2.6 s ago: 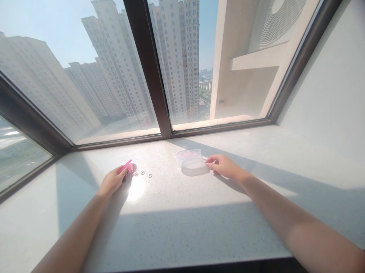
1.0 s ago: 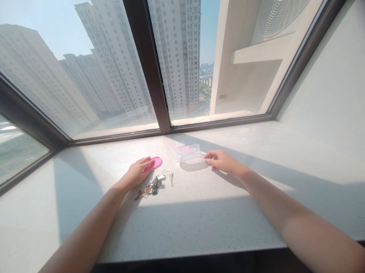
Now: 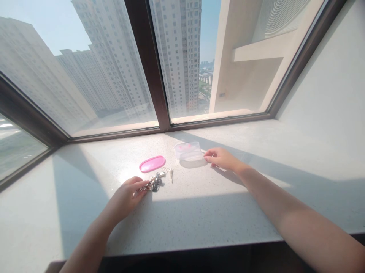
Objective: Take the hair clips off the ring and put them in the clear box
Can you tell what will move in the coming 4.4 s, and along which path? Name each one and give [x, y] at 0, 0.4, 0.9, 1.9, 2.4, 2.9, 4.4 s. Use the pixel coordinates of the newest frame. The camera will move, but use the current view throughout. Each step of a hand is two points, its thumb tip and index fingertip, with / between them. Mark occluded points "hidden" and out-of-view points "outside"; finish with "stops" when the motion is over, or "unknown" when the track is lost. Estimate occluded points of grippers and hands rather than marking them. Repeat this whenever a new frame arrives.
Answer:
brown bunny-shaped hair clip: hidden hidden hidden [188, 170] [189, 168] [187, 160] [188, 158]
left hand: [146, 190]/[154, 185] [147, 190]/[155, 185] [141, 186]/[144, 183] [192, 166]/[193, 164] [188, 164]/[187, 163] [186, 164]/[186, 159] [197, 167]/[193, 167]
right hand: [205, 158]/[205, 160] [205, 159]/[205, 160] [205, 157]/[204, 156] [199, 155]/[200, 160] [203, 152]/[203, 155] [206, 153]/[206, 155] [195, 169]/[195, 159]

